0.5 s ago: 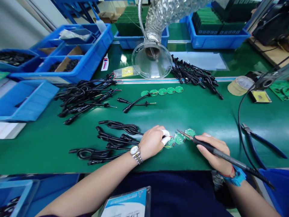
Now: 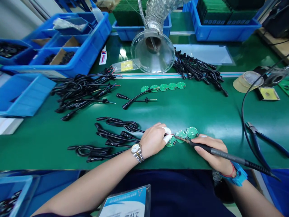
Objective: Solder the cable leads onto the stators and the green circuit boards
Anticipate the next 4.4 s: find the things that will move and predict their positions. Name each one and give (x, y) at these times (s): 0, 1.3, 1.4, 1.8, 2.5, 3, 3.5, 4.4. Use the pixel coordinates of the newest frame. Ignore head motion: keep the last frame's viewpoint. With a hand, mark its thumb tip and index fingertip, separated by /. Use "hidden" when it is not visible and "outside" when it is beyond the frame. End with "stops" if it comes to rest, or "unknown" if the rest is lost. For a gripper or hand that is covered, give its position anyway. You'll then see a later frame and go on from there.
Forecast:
soldering iron: (217, 153) (217, 153) (218, 153) (218, 154) (217, 155) (218, 153) (200, 144) (200, 144)
strip of round green circuit boards: (181, 137) (181, 137) (181, 137) (181, 137) (181, 137) (181, 137) (181, 137) (170, 142)
coiled black cable: (124, 124) (125, 124) (125, 123) (127, 124) (127, 124) (127, 124) (126, 124) (129, 133)
short black cable with connector: (135, 98) (135, 98) (135, 98) (135, 98) (135, 98) (135, 98) (135, 98) (130, 98)
left hand: (170, 135)/(169, 137) (170, 136)/(169, 138) (171, 138)/(169, 140) (170, 137)/(169, 141) (169, 137)/(168, 142) (169, 137)/(168, 142) (170, 137)/(169, 141) (130, 101)/(129, 99)
right hand: (196, 147)/(193, 143) (200, 148)/(196, 143) (200, 148)/(196, 144) (199, 150)/(194, 145) (198, 150)/(192, 145) (202, 148)/(198, 141) (190, 143)/(187, 132) (191, 143)/(189, 133)

